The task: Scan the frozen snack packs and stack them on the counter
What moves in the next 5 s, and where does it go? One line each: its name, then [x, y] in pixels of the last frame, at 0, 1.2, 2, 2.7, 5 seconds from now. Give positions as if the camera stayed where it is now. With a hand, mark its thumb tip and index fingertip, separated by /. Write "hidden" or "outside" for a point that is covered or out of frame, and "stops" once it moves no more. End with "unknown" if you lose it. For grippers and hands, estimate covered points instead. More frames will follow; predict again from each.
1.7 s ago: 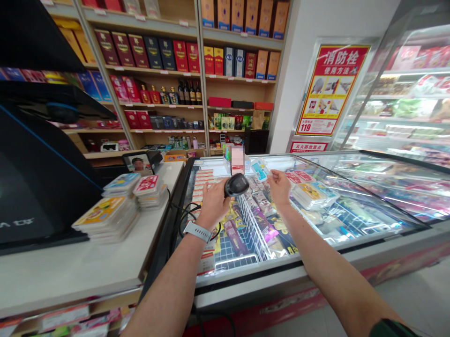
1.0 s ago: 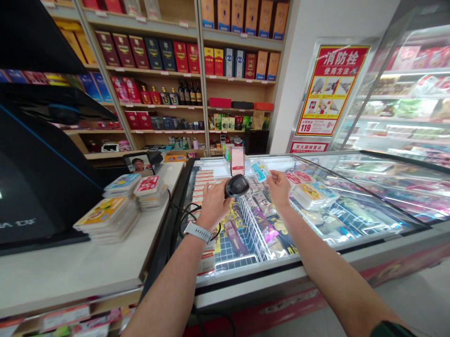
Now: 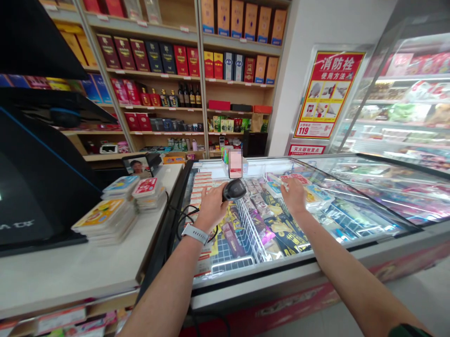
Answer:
red-label snack pack: [146, 186] [146, 186] [146, 186] [146, 186] [184, 190]
right hand: [284, 185]/[281, 181] [277, 192]/[275, 190] [262, 186]/[263, 181] [165, 197]/[162, 184] [188, 197]/[188, 190]

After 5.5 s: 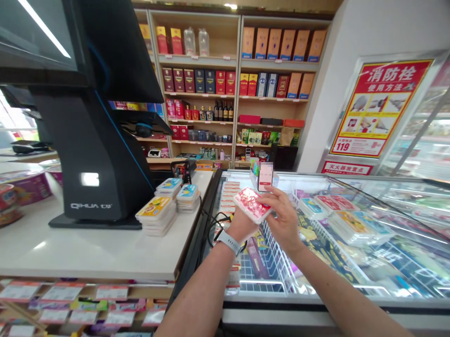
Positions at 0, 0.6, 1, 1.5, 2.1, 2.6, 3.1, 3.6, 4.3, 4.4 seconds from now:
black barcode scanner: hidden [268, 206] [265, 201] stops
red-label snack pack: [252, 204] [299, 192] [293, 195] [289, 198] [289, 213] [282, 221] [281, 219] [283, 207] [295, 189] [295, 189]
left hand: [258, 216]/[264, 210] [257, 215]/[264, 199] [255, 210]/[260, 195] stops
right hand: [265, 207]/[258, 202] [306, 202]/[301, 191] [300, 202]/[295, 195] [297, 203]/[298, 190] [300, 209]/[292, 207] [284, 215]/[284, 207] [280, 229]/[290, 221] [292, 216]/[290, 202] [296, 199]/[305, 190] [295, 199]/[305, 190]

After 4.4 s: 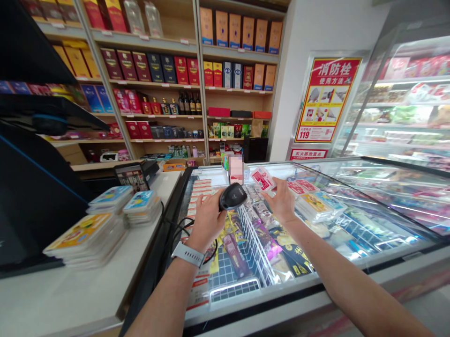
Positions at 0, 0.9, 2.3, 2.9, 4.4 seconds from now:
red-label snack pack: [264, 180] [264, 177] [262, 178] [263, 177] [280, 190]
right hand: [264, 190]/[272, 179] [266, 188]/[274, 178] [265, 189]/[272, 179] [264, 189]/[272, 177] [278, 196]/[287, 187]

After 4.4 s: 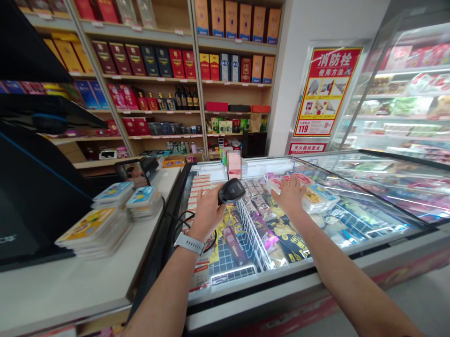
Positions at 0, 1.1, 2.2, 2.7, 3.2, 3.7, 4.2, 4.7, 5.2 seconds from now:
yellow-label snack pack: [87, 226] [87, 226] [87, 226] [87, 226] [86, 229] [89, 226] [90, 226] [126, 213] [209, 192]
left hand: [221, 203]/[226, 186] [223, 205]/[227, 188] [225, 204]/[228, 190] [228, 207]/[227, 193] [227, 208]/[227, 193] [228, 207]/[228, 193] [228, 207]/[228, 192] [226, 207]/[227, 192] [225, 205]/[229, 198]
right hand: [274, 189]/[283, 180] [262, 191]/[263, 183] [185, 190]/[187, 181] [82, 250]/[80, 218] [89, 254]/[86, 228] [106, 227]/[60, 232] [99, 230]/[75, 225] [134, 219]/[121, 215] [205, 201]/[210, 191]

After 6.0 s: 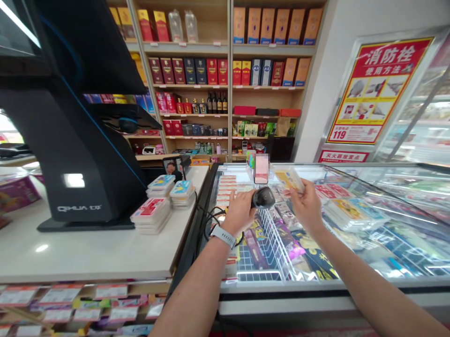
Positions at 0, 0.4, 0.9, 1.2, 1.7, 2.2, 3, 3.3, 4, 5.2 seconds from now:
yellow-label snack pack: [289, 180] [291, 179] [293, 179] [293, 179] [288, 180] [287, 181] [286, 182] [286, 182] [300, 182] [324, 214]
right hand: [290, 190]/[294, 181] [295, 188]/[297, 188] [298, 188]/[303, 187] [299, 187]/[302, 188] [296, 187]/[297, 188] [296, 188]/[296, 189] [295, 189]/[294, 189] [295, 189]/[295, 189] [309, 189]/[308, 189] [329, 230]/[329, 229]

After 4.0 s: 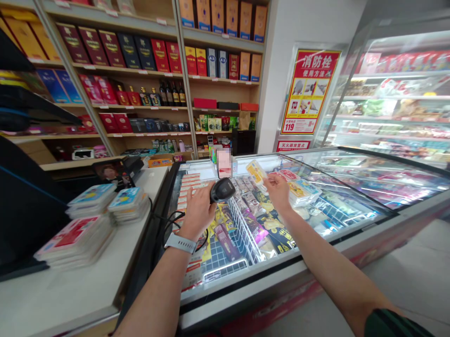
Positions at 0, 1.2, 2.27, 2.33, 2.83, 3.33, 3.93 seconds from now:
yellow-label snack pack: [257, 172] [278, 198] stops
red-label snack pack: [69, 236] [69, 236] [69, 236] [69, 236] [69, 236] [69, 236] [61, 244]
right hand: [264, 178]/[265, 177] [283, 210]/[283, 210] [275, 208]/[276, 204] [273, 208]/[273, 203] [232, 199]/[233, 192] [119, 233]/[123, 220] [57, 269]/[54, 236]

